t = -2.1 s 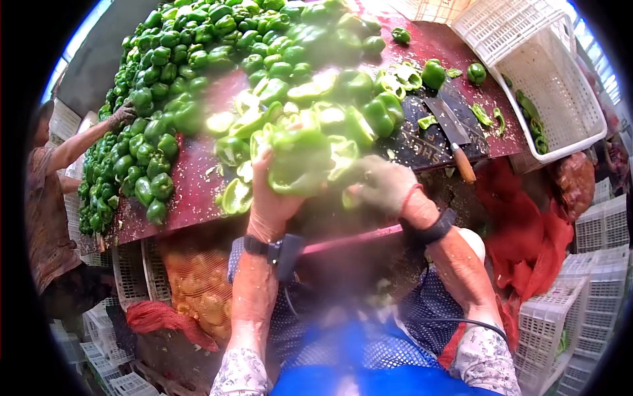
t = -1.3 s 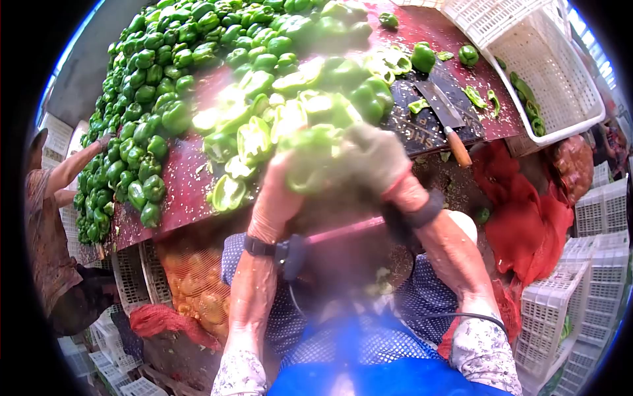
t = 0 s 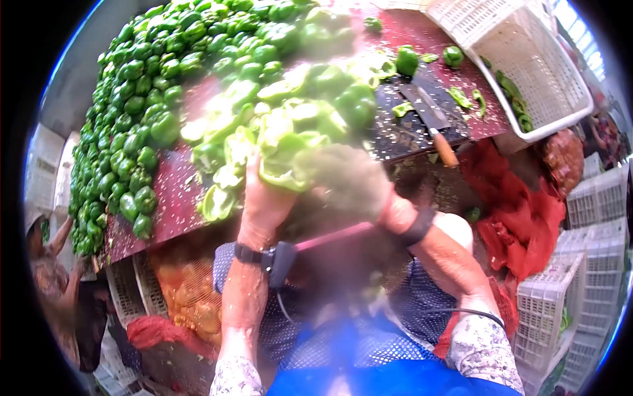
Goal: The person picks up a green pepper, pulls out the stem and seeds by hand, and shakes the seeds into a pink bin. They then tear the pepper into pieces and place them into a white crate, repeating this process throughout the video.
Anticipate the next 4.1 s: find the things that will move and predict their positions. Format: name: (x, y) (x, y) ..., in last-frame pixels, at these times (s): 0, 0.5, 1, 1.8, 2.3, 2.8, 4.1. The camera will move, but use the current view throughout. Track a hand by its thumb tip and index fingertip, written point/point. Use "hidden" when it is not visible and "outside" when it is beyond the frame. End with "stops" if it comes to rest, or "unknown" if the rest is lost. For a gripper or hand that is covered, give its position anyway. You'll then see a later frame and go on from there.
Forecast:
knife with wooden handle: (431, 121) (431, 121) (431, 121) (431, 121) (431, 121) (431, 121) (442, 144)
cut green pepper halves: (293, 158) (336, 151) (509, 138) hidden hidden hidden hidden
green bell pepper: (407, 61) (407, 61) (407, 61) (407, 61) (387, 50) (313, 158) (401, 112)
left hand: (253, 150)/(288, 134) (259, 149)/(301, 130) (293, 155)/(312, 138) (296, 149)/(311, 139) (289, 147)/(306, 135) (283, 159)/(314, 150) (412, 132)/(392, 116)
right hand: (316, 186)/(310, 161) (342, 152)/(324, 137) (518, 151)/(510, 139) (422, 52)/(433, 42) (384, 56)/(383, 36) (328, 170)/(323, 131) (453, 187)/(448, 171)

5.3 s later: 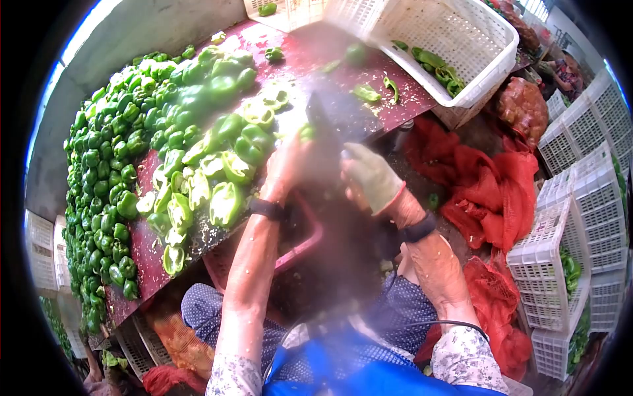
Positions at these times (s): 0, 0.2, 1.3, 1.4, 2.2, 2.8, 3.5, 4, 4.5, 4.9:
knife with wooden handle: (331, 134) (324, 134) (312, 140) (303, 140) (323, 118) (338, 125) stops
green bell pepper: (306, 132) (305, 136) (290, 152) (289, 153) (290, 168) (285, 172) (226, 212) (210, 206) (225, 225) (242, 234)
left hand: (314, 141)/(300, 135) (314, 147)/(300, 136) (288, 179)/(280, 159) (290, 180)/(282, 159) (287, 185)/(276, 172) (283, 188)/(275, 173) (208, 204)/(220, 187) (192, 204)/(205, 187) (214, 216)/(229, 202) (234, 222)/(239, 203)
right hand: (342, 174)/(335, 158) (344, 180)/(340, 165) (334, 194)/(330, 182) (331, 198)/(324, 185) (326, 149)/(332, 129) (292, 184)/(285, 165) (234, 223)/(222, 202) (225, 201)/(223, 196) (222, 209)/(214, 191) (227, 197)/(231, 196)

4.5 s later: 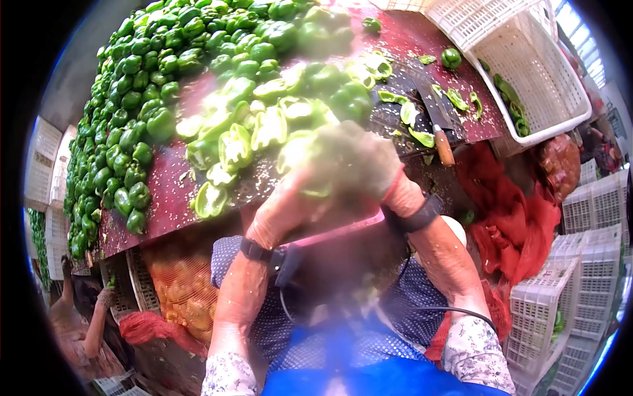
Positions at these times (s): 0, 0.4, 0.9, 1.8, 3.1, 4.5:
green bell pepper: (318, 180) (330, 196) (324, 190) (322, 198) (534, 192) hidden
left hand: (308, 166)/(324, 156) (325, 179)/(331, 160) (321, 178)/(333, 165) (301, 172)/(305, 177) (313, 173)/(313, 184) (278, 162)/(272, 139)
right hand: (327, 162)/(325, 138) (332, 150)/(331, 150) (329, 163)/(336, 154) (334, 178)/(336, 169) (538, 205)/(534, 198) (318, 164)/(318, 153)

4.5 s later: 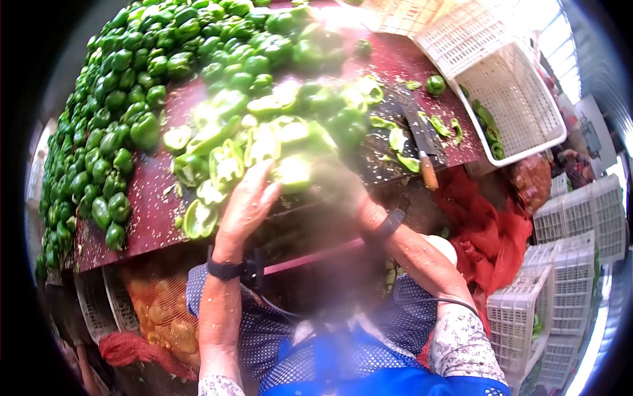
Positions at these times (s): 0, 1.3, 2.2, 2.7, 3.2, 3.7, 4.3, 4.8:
green pepper half: (296, 172) (293, 184) (299, 201) (294, 194) (282, 187) (284, 189) (293, 192) (280, 185)
left hand: (277, 185)/(270, 160) (294, 193)/(294, 152) (296, 190)/(304, 159) (288, 186)/(297, 152) (273, 178)/(278, 142) (272, 187)/(284, 147) (287, 181)/(298, 151) (242, 166)/(283, 159)
right hand: (314, 188)/(315, 176) (289, 215)/(288, 195) (305, 178)/(306, 164) (303, 204)/(294, 197) (302, 202)/(313, 194) (308, 203)/(308, 199) (308, 197)/(306, 198) (304, 203)/(294, 184)

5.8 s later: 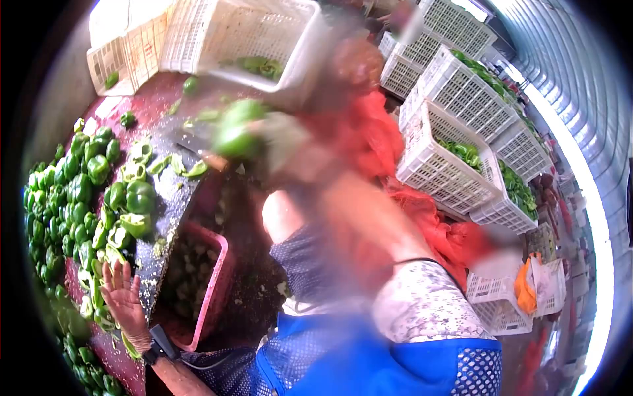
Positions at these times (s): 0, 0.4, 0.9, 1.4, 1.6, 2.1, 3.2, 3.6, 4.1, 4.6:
large split green pepper: (140, 197) (140, 197) (141, 201) (141, 219) (137, 221) (124, 273) (135, 256) (126, 264) (134, 258) (135, 281)
left hand: (100, 287)/(105, 262) (117, 275)/(121, 260) (114, 278)/(114, 261) (151, 253)/(133, 232) (143, 242)/(128, 226) (104, 272)/(120, 245) (135, 266)/(128, 260) (130, 279)/(116, 270) (127, 273)/(120, 257) (133, 278)/(131, 265)
right hand: (246, 131)/(240, 126) (367, 76)/(359, 76) (139, 197)/(136, 190) (148, 217)/(147, 209) (143, 225)/(138, 202) (144, 222)/(135, 205) (143, 253)/(143, 245) (138, 243)/(137, 239) (136, 242)/(128, 236) (135, 241)/(122, 254)

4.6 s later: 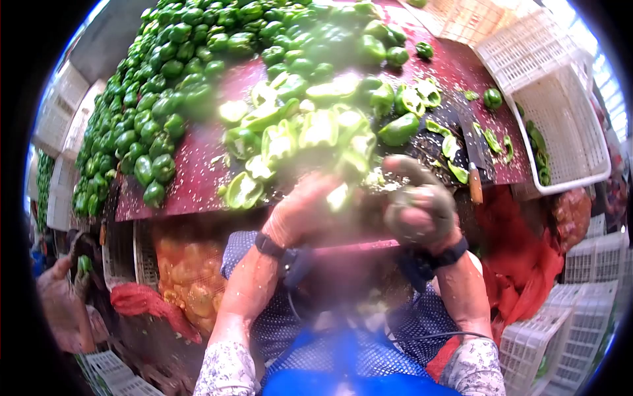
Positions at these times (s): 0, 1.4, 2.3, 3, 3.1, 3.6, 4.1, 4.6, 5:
knife with wooden handle: (472, 153) (472, 153) (472, 153) (472, 153) (472, 153) (472, 153) (475, 155) (468, 151) (441, 191)
large split green pepper: (341, 188) (344, 200) (329, 198) (329, 202) (332, 205) (333, 215) hidden hidden hidden
glossy green pepper half: (399, 130) (399, 130) (399, 130) (399, 135) (401, 138) (364, 170) (392, 162) (396, 169) (395, 169)
left hand: (346, 186)/(351, 169) (347, 181)/(348, 148) (333, 160)/(335, 141) (334, 171)/(343, 166) (339, 175)/(348, 171) (350, 178)/(354, 162) (379, 185)/(394, 161) (379, 181)/(394, 155) (379, 182)/(383, 149)
right hand: (425, 196)/(393, 179) (343, 189)/(338, 182) (335, 219)/(336, 203) (406, 147)/(406, 128) (405, 154)/(410, 134) (382, 188)/(369, 155) (470, 172)/(485, 164) (475, 186)/(475, 166) (446, 231)/(445, 202)

